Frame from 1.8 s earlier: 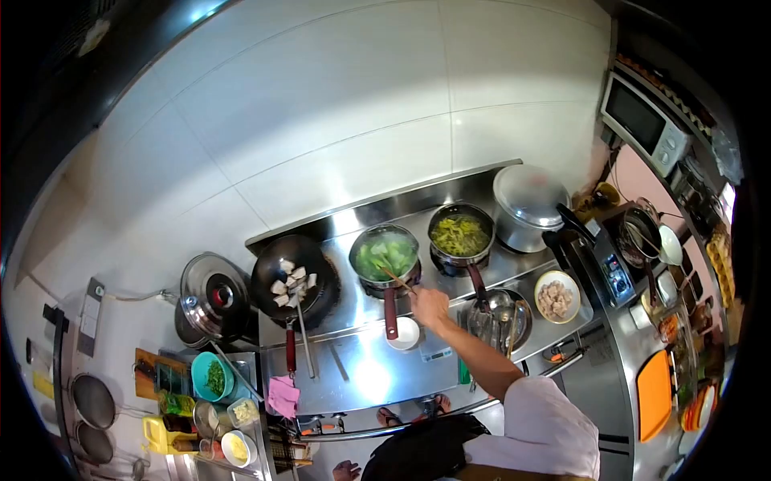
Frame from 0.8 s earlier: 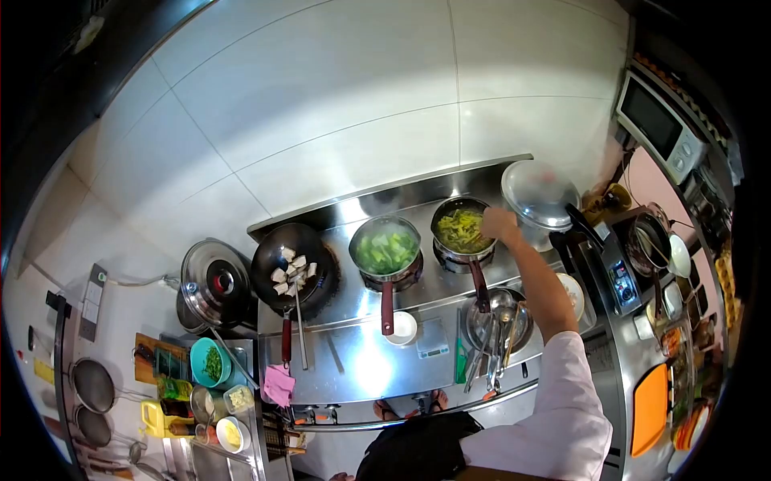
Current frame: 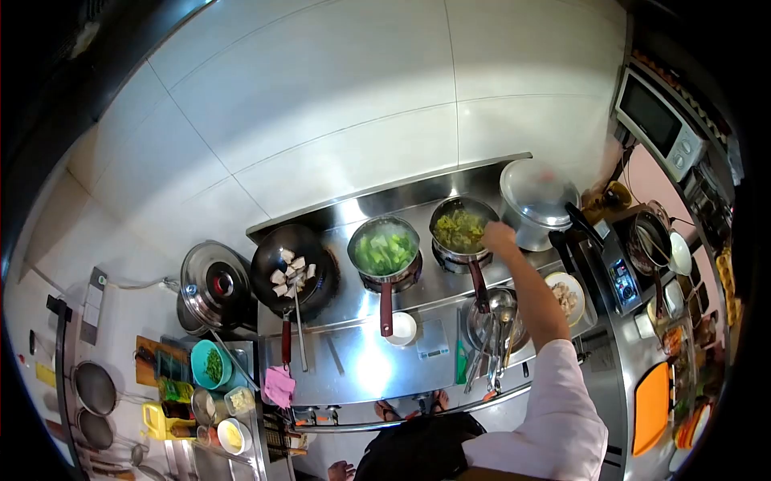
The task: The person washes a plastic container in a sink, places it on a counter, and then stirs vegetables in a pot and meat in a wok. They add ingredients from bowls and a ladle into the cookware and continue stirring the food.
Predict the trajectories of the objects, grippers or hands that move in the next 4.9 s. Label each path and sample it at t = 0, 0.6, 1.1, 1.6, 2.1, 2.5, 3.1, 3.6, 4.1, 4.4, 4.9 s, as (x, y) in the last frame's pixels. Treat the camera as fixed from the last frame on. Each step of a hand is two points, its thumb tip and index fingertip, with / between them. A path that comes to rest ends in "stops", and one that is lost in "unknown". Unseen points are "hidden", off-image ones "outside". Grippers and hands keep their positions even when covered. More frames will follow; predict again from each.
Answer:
wooden chopsticks: (479, 237) (509, 261) (523, 340) (512, 341) stops
long metal spatula: (299, 322) (299, 322) (299, 322) (299, 322) (292, 304) (269, 300) (283, 294) (274, 304) (283, 298) (282, 300) (286, 312)
left hand: (344, 460)/(345, 456) (343, 435)/(344, 434) (341, 434)/(343, 432) (322, 437)/(325, 435) (289, 429)/(291, 426) (292, 430)/(294, 427) (286, 440)/(288, 437) (289, 451)/(292, 451) (297, 469)/(299, 469) (292, 466)/(295, 465) (291, 455)/(294, 455)
right hand: (487, 236)/(490, 234) (520, 279)/(521, 280) (522, 358)/(524, 360) (413, 354)/(412, 350) (304, 326)/(308, 320) (276, 298)/(278, 300) (298, 314)/(298, 312) (293, 300)/(298, 302) (297, 315)/(299, 316) (297, 322)/(299, 326) (312, 340)/(308, 324)

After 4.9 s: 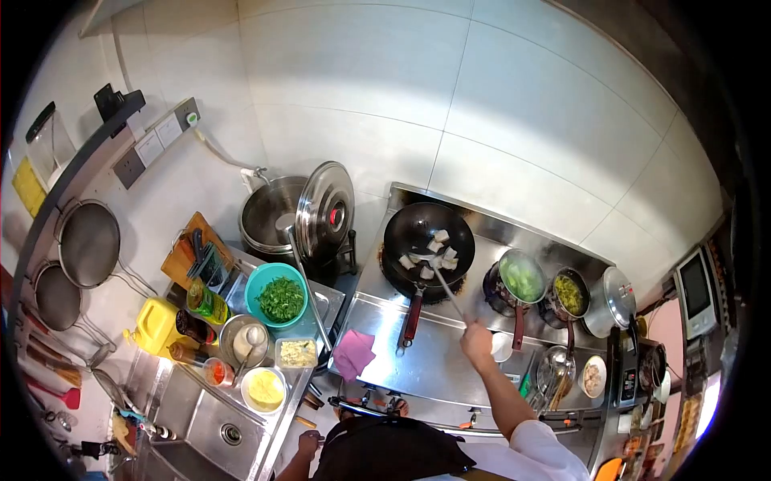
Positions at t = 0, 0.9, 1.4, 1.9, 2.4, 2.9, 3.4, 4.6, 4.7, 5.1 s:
long metal spatula: (449, 292) (453, 270) (444, 267) (442, 282) (363, 327) (321, 351) (302, 358) (454, 294) stops
small metal seasoning ladle: (248, 352) (248, 352) (248, 352) (248, 352) (239, 342) (244, 348) (241, 351) (423, 239) stops
left hand: (318, 430)/(321, 430) (311, 433)/(313, 432) (310, 428)/(313, 426) (301, 406)/(307, 409) (221, 335)/(223, 336) (228, 346)/(232, 348) (215, 348)/(224, 352) (430, 238)/(427, 239) stops
right hand: (468, 330)/(468, 313) (462, 302)/(463, 290) (448, 290)/(448, 287) (450, 317)/(447, 315) (392, 366)/(388, 353) (359, 390)/(352, 375) (343, 398)/(336, 383) (463, 350)/(465, 337) (462, 346)/(465, 333) (466, 339)/(469, 324)

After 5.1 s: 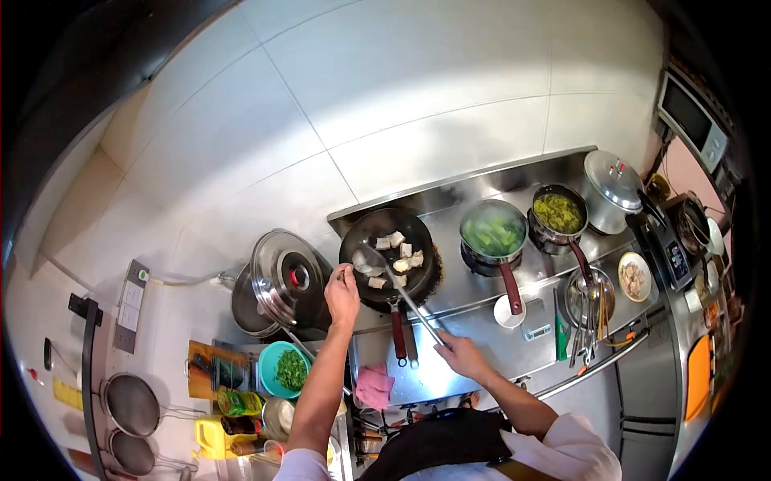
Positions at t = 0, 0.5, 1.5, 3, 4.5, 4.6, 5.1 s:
long metal spatula: (410, 302) (403, 310) (395, 303) (396, 285) (418, 255) (418, 270) (399, 274)
small metal seasoning ladle: (354, 263) (341, 273) (289, 424) stops
left hand: (346, 267)/(348, 267) (306, 287)/(313, 284) (267, 445)/(272, 442) (357, 417)/(356, 411) (363, 417)/(362, 411) (361, 419)/(360, 413) (362, 424)/(361, 418)
right hand: (438, 344)/(437, 326) (428, 346)/(423, 341) (417, 312)/(419, 315) (413, 265)/(422, 262) (449, 246)/(442, 243) (450, 257)/(447, 258) (423, 293)/(423, 294)

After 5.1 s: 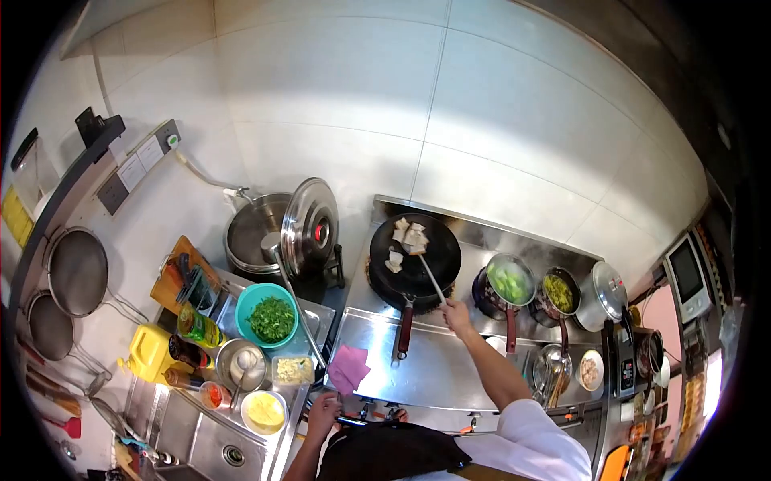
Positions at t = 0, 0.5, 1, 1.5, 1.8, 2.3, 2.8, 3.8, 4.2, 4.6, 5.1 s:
long metal spatula: (430, 277) (452, 281) (445, 288) (437, 301) (432, 292) (436, 293) (437, 289) (425, 291) (422, 292) (439, 290) (446, 294)
left hand: (338, 402)/(335, 395) (341, 402)/(340, 396) (350, 406)/(347, 398) (355, 407)/(354, 401) (358, 411)/(358, 405) (354, 407)/(354, 400) stops
right hand: (444, 302)/(442, 303) (483, 312)/(480, 301) (466, 308)/(467, 306) (459, 323)/(454, 313) (450, 320)/(447, 308) (454, 318)/(455, 312) (454, 315)/(454, 305) (439, 312)/(434, 310) (430, 312)/(427, 311) (452, 323)/(452, 315) (462, 325)/(461, 314)

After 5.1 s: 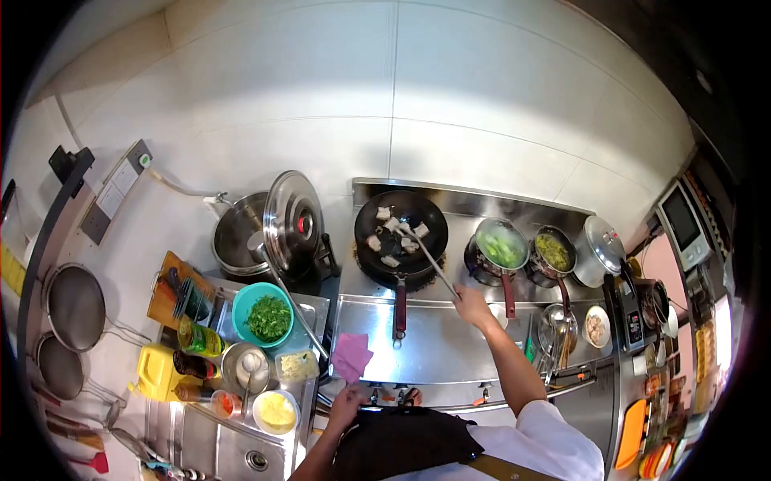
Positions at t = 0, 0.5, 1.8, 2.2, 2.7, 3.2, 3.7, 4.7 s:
long metal spatula: (435, 267) (424, 272) (318, 330) (290, 369) (496, 301) (558, 268) (561, 266) (517, 281)
small metal seasoning ladle: (248, 378) (248, 378) (245, 384) (223, 383) (420, 255) (514, 222) (513, 213) (377, 251)
left hand: (359, 394)/(358, 388) (270, 400)/(267, 399) (224, 401)/(230, 395) (206, 409)/(212, 401) (416, 267)/(422, 267) (530, 222)/(524, 222) (532, 214)/(526, 214) (343, 276)/(354, 270)
right hand: (456, 296)/(453, 286) (438, 302)/(436, 290) (360, 376)/(354, 358) (338, 395)/(329, 390) (507, 347)/(502, 334) (556, 315)/(559, 301) (559, 307)/(561, 296) (527, 310)/(520, 306)

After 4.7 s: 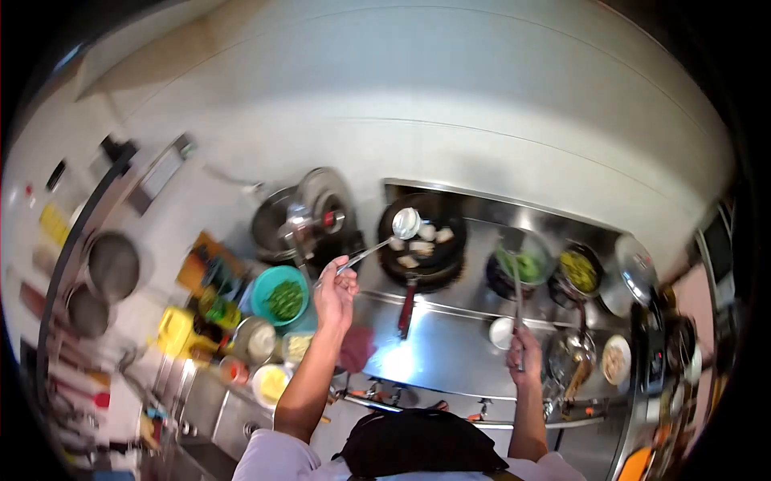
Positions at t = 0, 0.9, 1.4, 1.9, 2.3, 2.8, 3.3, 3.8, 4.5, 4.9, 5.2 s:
long metal spatula: (518, 295) (465, 284) (536, 289) (551, 288) (544, 289) (545, 281) (559, 273) (560, 265) (535, 287) (552, 277) (537, 281)
small metal seasoning ladle: (377, 247) (263, 351) stops
left hand: (330, 263)/(343, 260) (275, 372)/(276, 369) (312, 362)/(305, 353) (361, 356)/(355, 347) (383, 355)/(376, 344) (370, 351)/(366, 340) (363, 350)/(360, 341) (363, 349)/(361, 340) (366, 350)/(362, 341) stops
right hand: (523, 328)/(517, 322) (466, 320)/(471, 311) (535, 311)/(537, 308) (562, 325)/(564, 313) (554, 323)/(554, 311) (553, 310)/(553, 299) (591, 300)/(586, 288) (592, 292)/(584, 283) (548, 324)/(552, 314) (566, 303)/(564, 297) (550, 309)/(550, 301)

